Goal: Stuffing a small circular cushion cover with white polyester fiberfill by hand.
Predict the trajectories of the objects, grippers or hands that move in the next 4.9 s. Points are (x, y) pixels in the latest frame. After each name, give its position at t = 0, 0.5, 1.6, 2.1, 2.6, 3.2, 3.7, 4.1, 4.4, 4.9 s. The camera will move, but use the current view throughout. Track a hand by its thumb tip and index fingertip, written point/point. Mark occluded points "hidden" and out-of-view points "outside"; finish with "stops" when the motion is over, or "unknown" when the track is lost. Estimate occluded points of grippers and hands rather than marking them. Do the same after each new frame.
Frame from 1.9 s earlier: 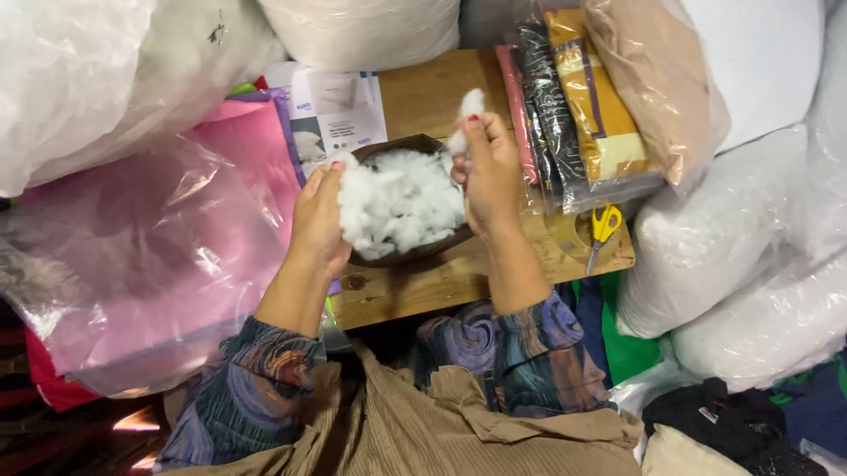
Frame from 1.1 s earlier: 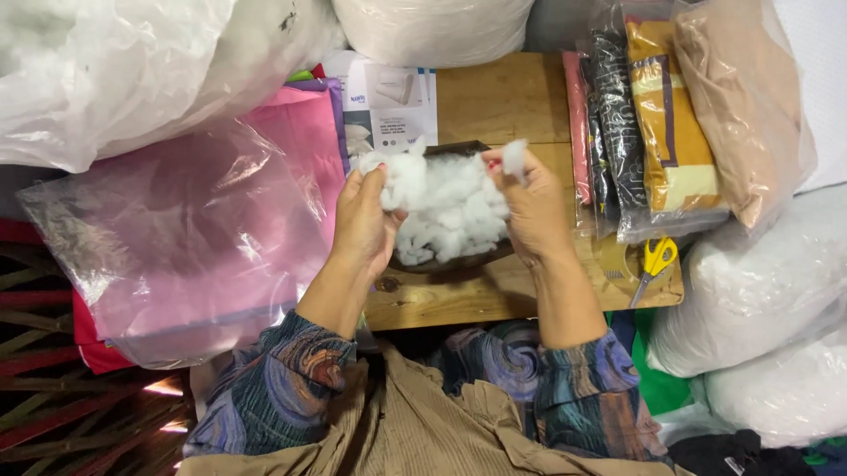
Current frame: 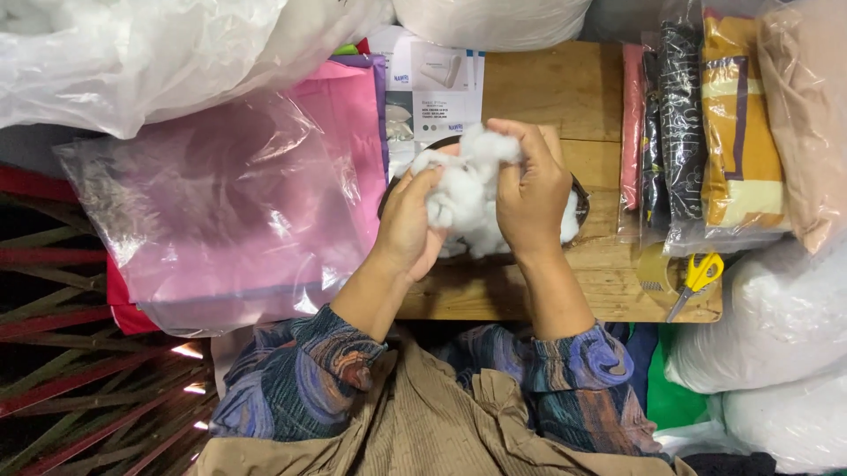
clump of white fiberfill: (462, 185) (469, 180) (501, 186) (479, 182) (465, 190) (465, 193) (472, 188) (494, 195) (490, 195) (500, 196)
left hand: (443, 173)/(452, 153) (472, 181)/(468, 156) (491, 212)/(501, 189) (481, 197)/(489, 167) (463, 205)/(479, 171) (452, 201)/(456, 166) (459, 223)/(467, 169) (477, 219)/(476, 168) (482, 230)/(484, 184) (469, 221)/(469, 153)
right hand: (513, 156)/(492, 122) (534, 161)/(517, 127) (544, 209)/(540, 181) (522, 221)/(514, 170) (515, 193)/(511, 173) (488, 185)/(492, 163) (481, 180)/(491, 155) (525, 172)/(530, 166) (478, 218)/(486, 161) (530, 182)/(534, 170)

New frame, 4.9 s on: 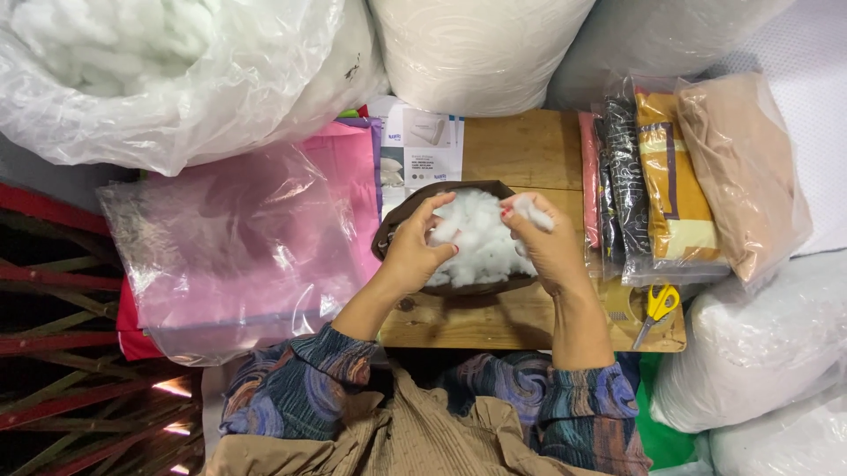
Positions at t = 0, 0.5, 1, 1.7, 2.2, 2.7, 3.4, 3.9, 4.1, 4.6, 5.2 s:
left hand: (451, 248)/(450, 192) (445, 252)/(437, 182) (458, 246)/(432, 184) (427, 230)/(427, 194) (434, 234)/(459, 198) (430, 238)/(446, 223) (430, 233)/(450, 219) (425, 242)/(430, 232) (439, 253)/(440, 244) (454, 248)/(451, 236) (438, 246)/(436, 237)
right hand: (500, 215)/(504, 205) (499, 221)/(511, 209) (474, 229)/(487, 218) (514, 218)/(529, 206) (500, 237)/(501, 214) (506, 221)/(501, 201) (496, 219)/(487, 192) (457, 224)/(445, 202) (459, 246)/(455, 220) (524, 222)/(526, 219) (482, 225)/(480, 203)

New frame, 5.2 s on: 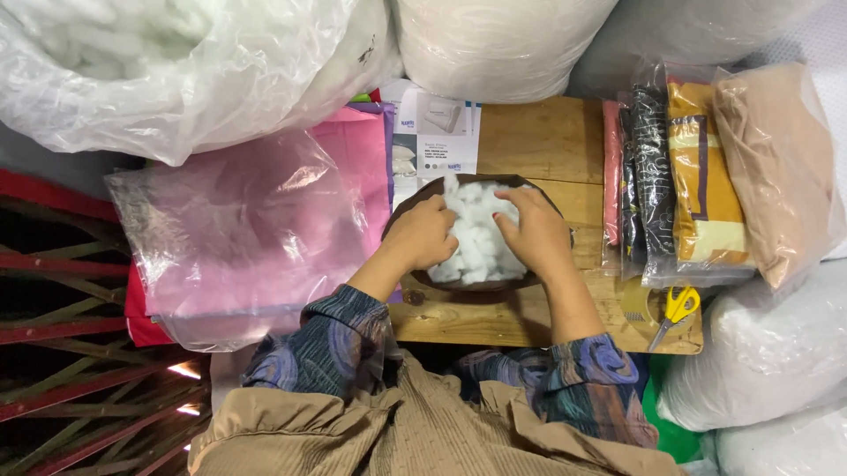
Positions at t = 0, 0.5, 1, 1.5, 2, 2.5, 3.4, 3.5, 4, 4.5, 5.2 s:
left hand: (451, 240)/(449, 229) (435, 258)/(428, 241) (442, 258)/(452, 242) (477, 216)/(481, 201) (463, 228)/(467, 206) (461, 281)/(463, 236) (440, 238)/(440, 220) (444, 256)/(441, 216) (480, 256)/(475, 214) (475, 240)/(471, 211) (495, 241)/(494, 206)
right hand: (498, 220)/(497, 196) (457, 244)/(456, 215) (479, 274)/(470, 214) (509, 222)/(496, 200) (511, 225)/(513, 210) (513, 224)/(500, 207) (461, 258)/(465, 206) (462, 265)/(459, 215) (479, 275)/(475, 215) (503, 257)/(492, 206) (541, 250)/(544, 244)

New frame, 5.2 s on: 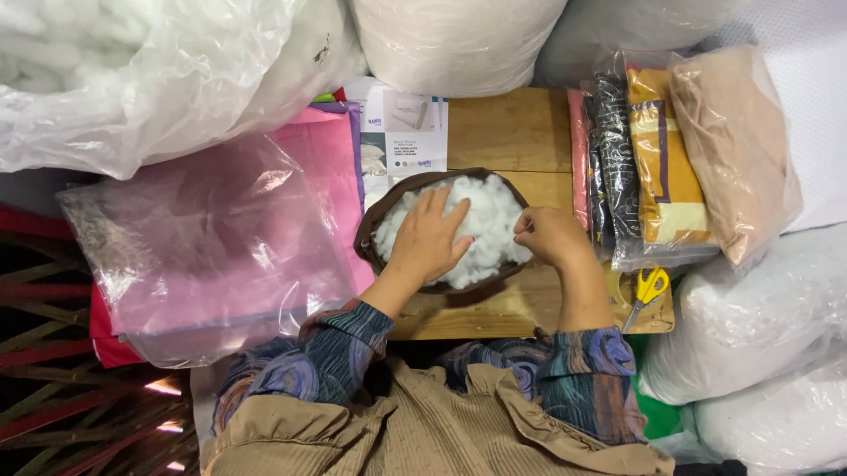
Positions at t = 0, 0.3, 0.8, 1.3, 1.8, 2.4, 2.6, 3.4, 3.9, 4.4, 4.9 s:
handful of white fiberfill: hidden hidden hidden hidden hidden hidden hidden hidden (137, 41) outside outside
left hand: (468, 236)/(465, 201) (464, 261)/(460, 227) (453, 252)/(437, 213) (472, 258)/(474, 224) (450, 240)/(455, 210) (452, 246)/(450, 220) (431, 227)/(429, 207) outside (60, 40)/(75, 20) outside (109, 40)/(144, 25)
right hand: (515, 241)/(517, 236) (496, 249)/(484, 235) (464, 225)/(465, 201) (515, 262)/(515, 261) (477, 249)/(471, 204) (453, 250)/(447, 199) (439, 231)/(426, 183) outside (177, 89)/(140, 47) (68, 42)/outside outside

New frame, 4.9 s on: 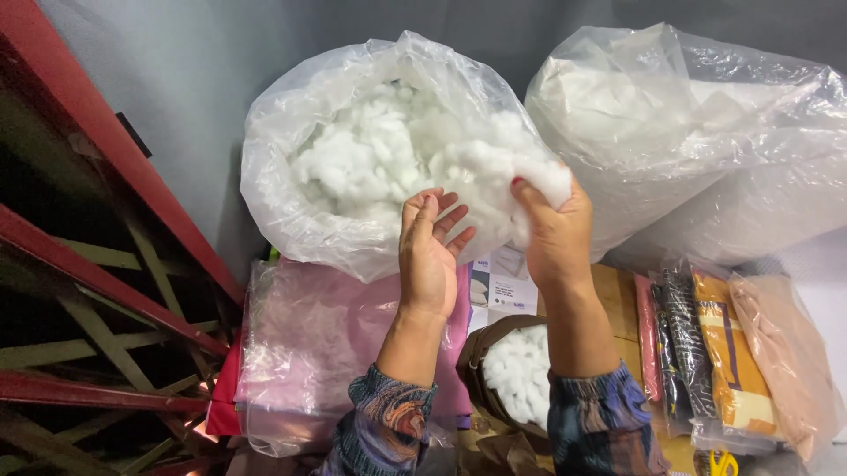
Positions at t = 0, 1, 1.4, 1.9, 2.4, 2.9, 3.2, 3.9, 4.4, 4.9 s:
handful of white fiberfill: (510, 172) (577, 352) (559, 355) (560, 353) (554, 341) (562, 347) (566, 345) (552, 341) (556, 351) (566, 346)
left hand: (429, 198)/(439, 191) (583, 364)/(557, 329) (559, 366)/(547, 339) (574, 360)/(561, 341) (551, 341)/(538, 328) (544, 345)/(532, 323) (526, 341)/(518, 317) (532, 338)/(532, 336) (549, 335)/(551, 349) (534, 334)/(532, 325)
right hand: (513, 179)/(524, 163) (619, 350)/(569, 325) (634, 338)/(583, 313) (577, 357)/(572, 317) (569, 370)/(576, 319) (600, 360)/(604, 339) (630, 356)/(636, 344) (607, 347)/(614, 330) (562, 367)/(571, 331) (613, 355)/(617, 342)

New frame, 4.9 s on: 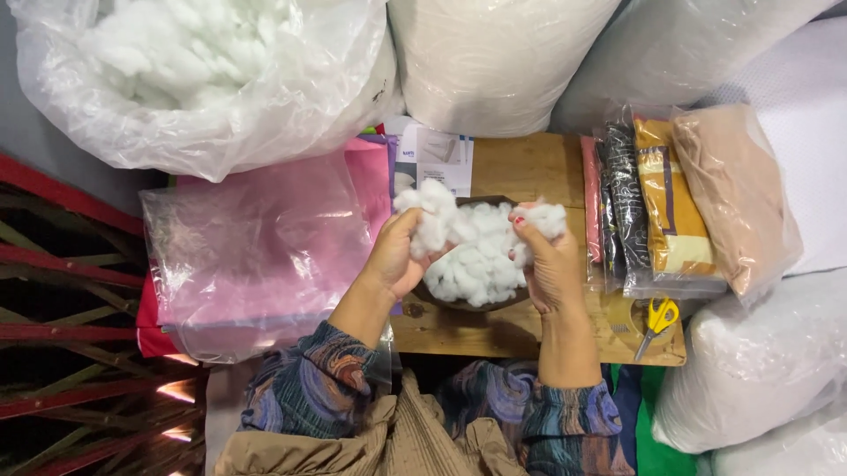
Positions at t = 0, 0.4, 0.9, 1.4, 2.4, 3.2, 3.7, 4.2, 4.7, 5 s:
handful of white fiberfill: (470, 222) (464, 226) (477, 222) (479, 230) (477, 230) (455, 246) (460, 247) (474, 255) (481, 248) (492, 232)
left hand: (432, 215)/(435, 206) (466, 228)/(458, 210) (443, 234)/(438, 211) (459, 231)/(450, 216) (452, 231)/(444, 217) (447, 247)/(442, 235) (449, 244)/(449, 234) (439, 259)/(446, 250) (454, 260)/(464, 237) (484, 241)/(474, 223)
right hand: (515, 222)/(526, 209) (441, 244)/(461, 209) (501, 219)/(516, 212) (497, 229)/(508, 223) (494, 224)/(506, 217) (468, 262)/(455, 246) (483, 263)/(468, 238) (505, 259)/(494, 239) (493, 263)/(495, 242) (510, 210)/(510, 190)

